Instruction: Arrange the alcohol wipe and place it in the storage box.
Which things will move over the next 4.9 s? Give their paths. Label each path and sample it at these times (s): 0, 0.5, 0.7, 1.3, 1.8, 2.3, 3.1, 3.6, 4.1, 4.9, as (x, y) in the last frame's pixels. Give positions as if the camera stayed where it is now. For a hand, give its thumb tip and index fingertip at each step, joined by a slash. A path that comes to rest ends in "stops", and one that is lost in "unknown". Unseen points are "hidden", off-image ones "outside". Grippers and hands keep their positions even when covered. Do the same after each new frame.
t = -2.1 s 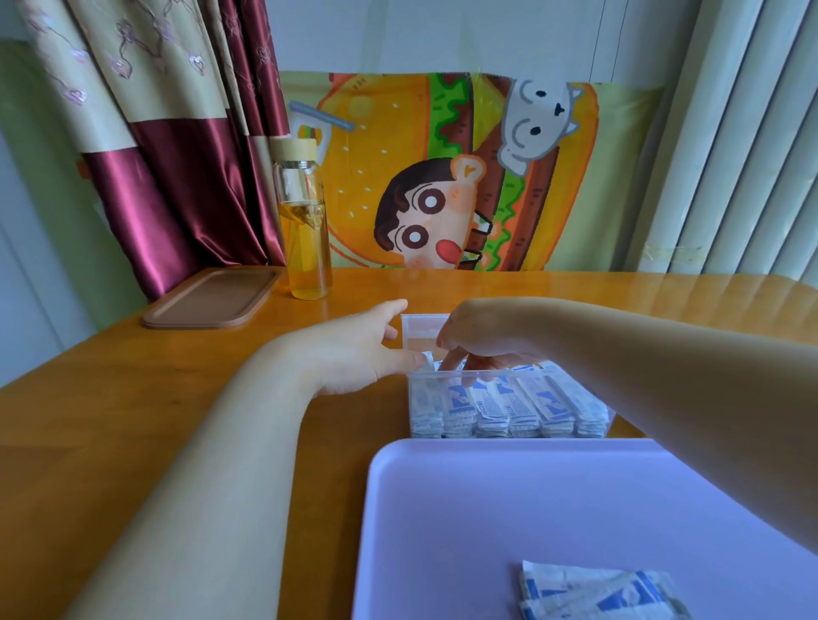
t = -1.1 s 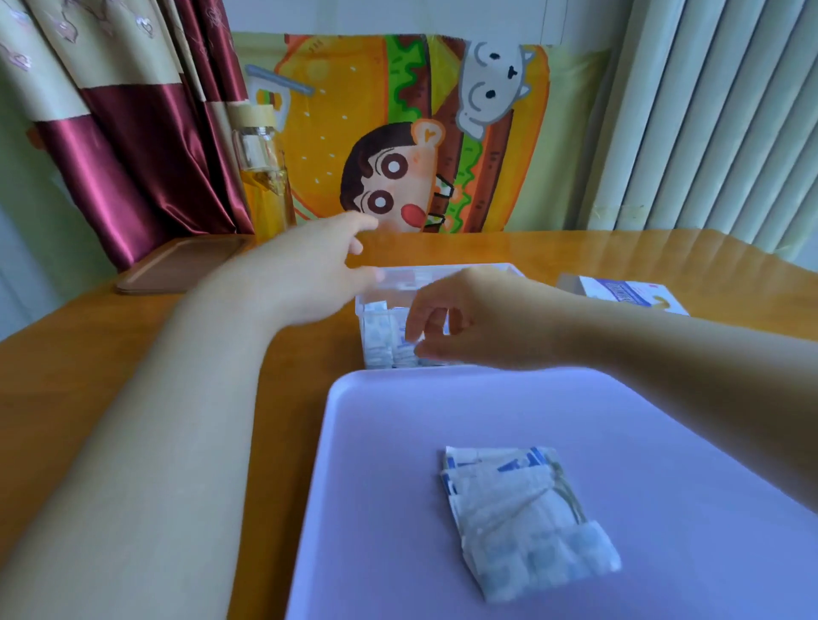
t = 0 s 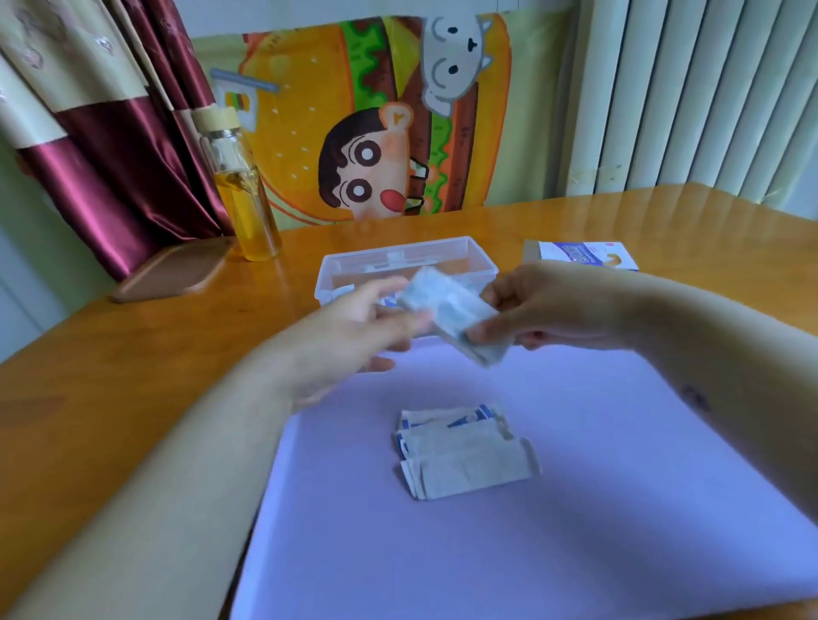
stack of blue and white wipe packets: (454, 313) (415, 344) (413, 354) (411, 361) (411, 356) (414, 348) (396, 344) (358, 330) (362, 335) (397, 351)
left hand: (442, 309)/(432, 287) (411, 332)/(433, 324) (415, 340)/(429, 332) (398, 336)/(418, 332) (416, 337)/(420, 320) (408, 327)/(421, 327) (399, 312)/(428, 303) (371, 303)/(392, 294) (374, 304)/(396, 303) (433, 346)/(433, 340)
right hand: (461, 343)/(482, 339) (412, 345)/(432, 369) (414, 343)/(450, 360) (429, 337)/(427, 345) (424, 335)/(412, 324) (430, 331)/(419, 324) (424, 329)/(395, 324) (470, 346)/(470, 314) (455, 490)/(456, 438) (436, 336)/(413, 317)

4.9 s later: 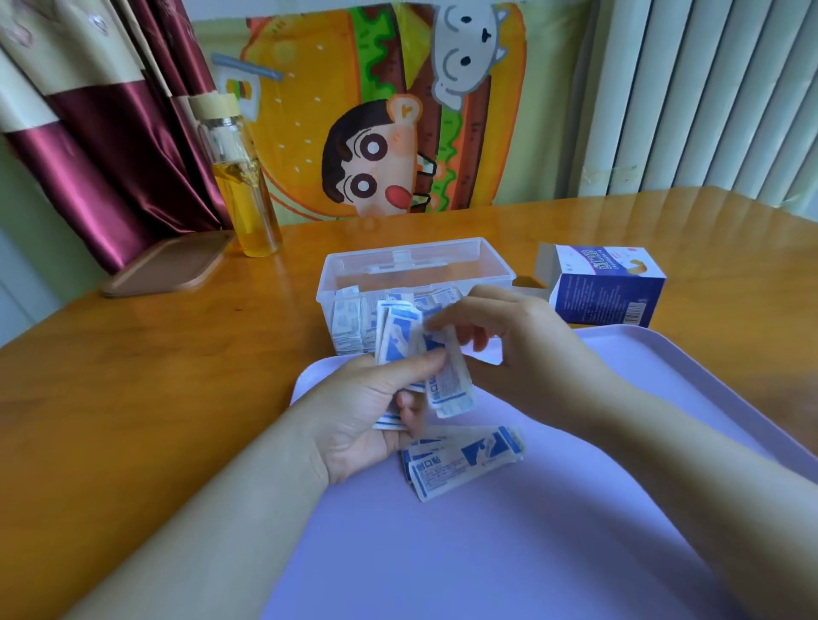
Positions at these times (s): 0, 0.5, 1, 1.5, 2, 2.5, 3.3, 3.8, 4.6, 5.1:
stack of blue and white wipe packets: (403, 358) (425, 349) (422, 349) (408, 339) (393, 335) (425, 345) (430, 366) (414, 373) (417, 371) (425, 376)
left hand: (448, 360)/(447, 352) (447, 344)/(443, 339) (431, 345)/(430, 329) (423, 347)/(420, 332) (415, 347)/(412, 331) (454, 352)/(438, 337) (403, 289)/(477, 321) (449, 359)/(465, 365) (467, 379)/(465, 362) (471, 384)/(475, 369)
right hand: (450, 348)/(425, 326) (444, 340)/(425, 338) (444, 343)/(435, 335) (463, 328)/(456, 320) (494, 359)/(520, 363) (428, 340)/(422, 341) (402, 346)/(420, 330) (403, 456)/(378, 298) (407, 351)/(405, 319) (429, 329)/(434, 329)

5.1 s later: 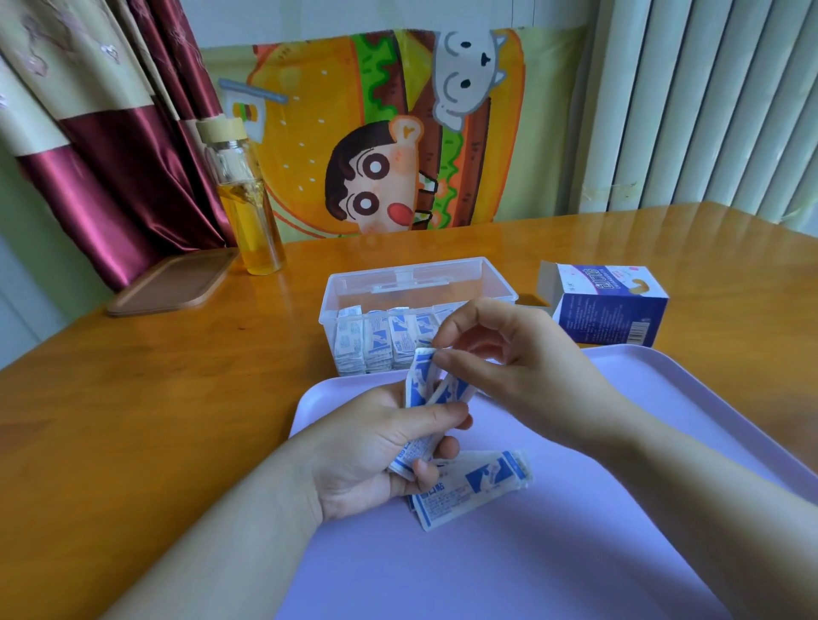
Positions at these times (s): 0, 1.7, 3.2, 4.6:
stack of blue and white wipe packets: (428, 403) (408, 391) (404, 367) (387, 364)
left hand: (475, 412)/(478, 394) (433, 365)/(448, 369) (419, 362)/(416, 349) (408, 364)/(403, 344)
right hand: (432, 354)/(437, 355) (404, 465)/(394, 287) (426, 381)/(442, 386) (507, 422)/(510, 370)

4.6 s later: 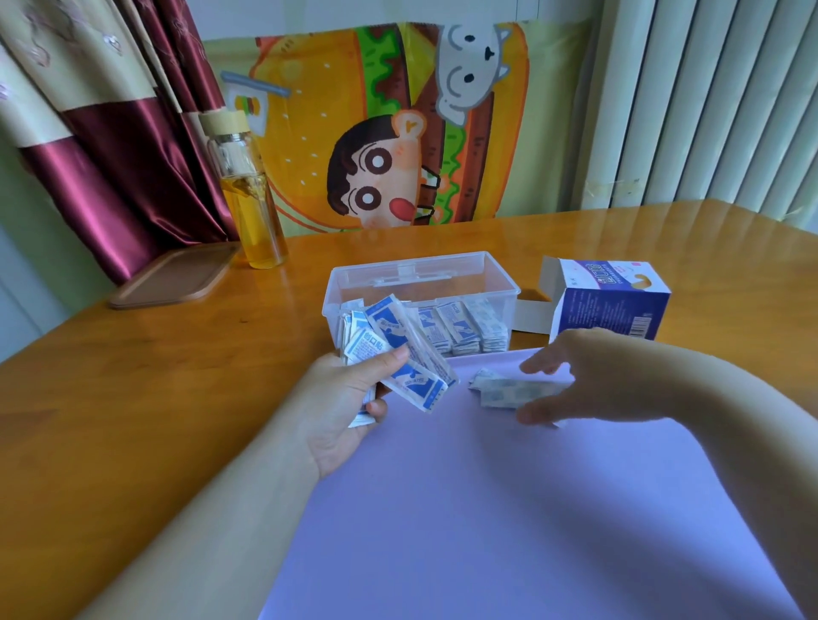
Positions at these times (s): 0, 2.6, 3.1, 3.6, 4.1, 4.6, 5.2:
stack of blue and white wipe packets: (390, 355) (399, 384) (426, 412) (420, 332) (431, 256) (427, 294) (430, 299)
left hand: (410, 355)/(406, 336) (430, 363)/(443, 378) unknown
right hand: (509, 414)/(512, 363) (388, 441)/(400, 314) (392, 494)/(373, 351) (429, 326)/(409, 282) (445, 244)/(437, 239) (434, 302)/(425, 301) (434, 306)/(429, 296)

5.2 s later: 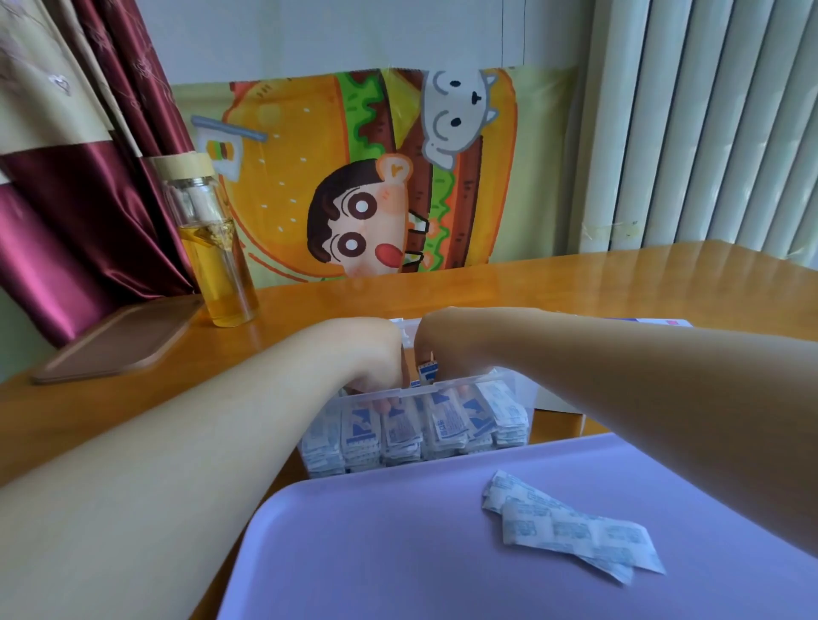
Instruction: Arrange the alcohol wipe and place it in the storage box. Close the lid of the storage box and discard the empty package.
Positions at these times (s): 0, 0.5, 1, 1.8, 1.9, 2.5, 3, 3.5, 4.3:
stack of blue and white wipe packets: (426, 375) (431, 410) stops
small bunch of pale wipe packets: (571, 529) (571, 529) (571, 529) (568, 528) (569, 528) (516, 529) (519, 460) (466, 257) (491, 391)
left hand: (408, 387)/(400, 386) (402, 370)/(415, 377) (398, 375)/(434, 391) (453, 483)/(474, 472) (465, 503)/(486, 460) (481, 521)/(502, 481) (490, 476)/(508, 487) (470, 255)/(489, 257) (491, 370)/(495, 375)
right hand: (430, 378)/(423, 363) (429, 366)/(432, 357) (445, 399)/(438, 377) (563, 581)/(564, 499) (561, 581)/(560, 504) (548, 547)/(528, 508) (516, 467)/(519, 467) (472, 227)/(460, 198) (469, 337)/(456, 317)

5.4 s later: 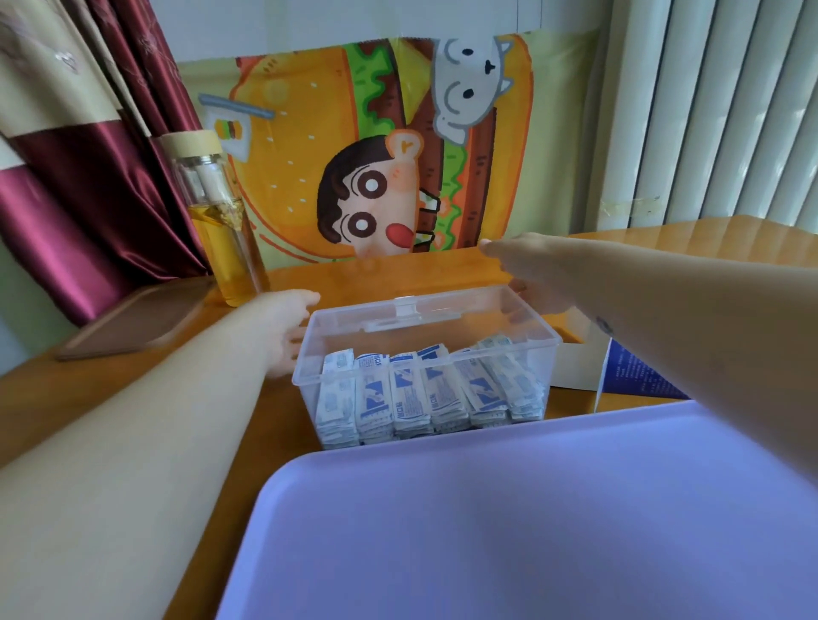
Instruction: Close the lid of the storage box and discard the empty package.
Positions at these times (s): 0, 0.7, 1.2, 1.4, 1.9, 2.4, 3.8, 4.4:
clear plastic storage box lid: (409, 316) (399, 241) (424, 309) (423, 312) (414, 314) (425, 315) hidden hidden
left hand: (322, 300)/(326, 321) (312, 189)/(322, 207) (350, 194)/(372, 233) (378, 312)/(399, 306) (375, 336)/(398, 311) (372, 335)/(394, 316) unknown
right hand: (480, 247)/(499, 265) (468, 156)/(469, 193) (449, 197)/(457, 238) (440, 307)/(417, 288) (424, 363)/(412, 292) (605, 298)/(622, 273) unknown

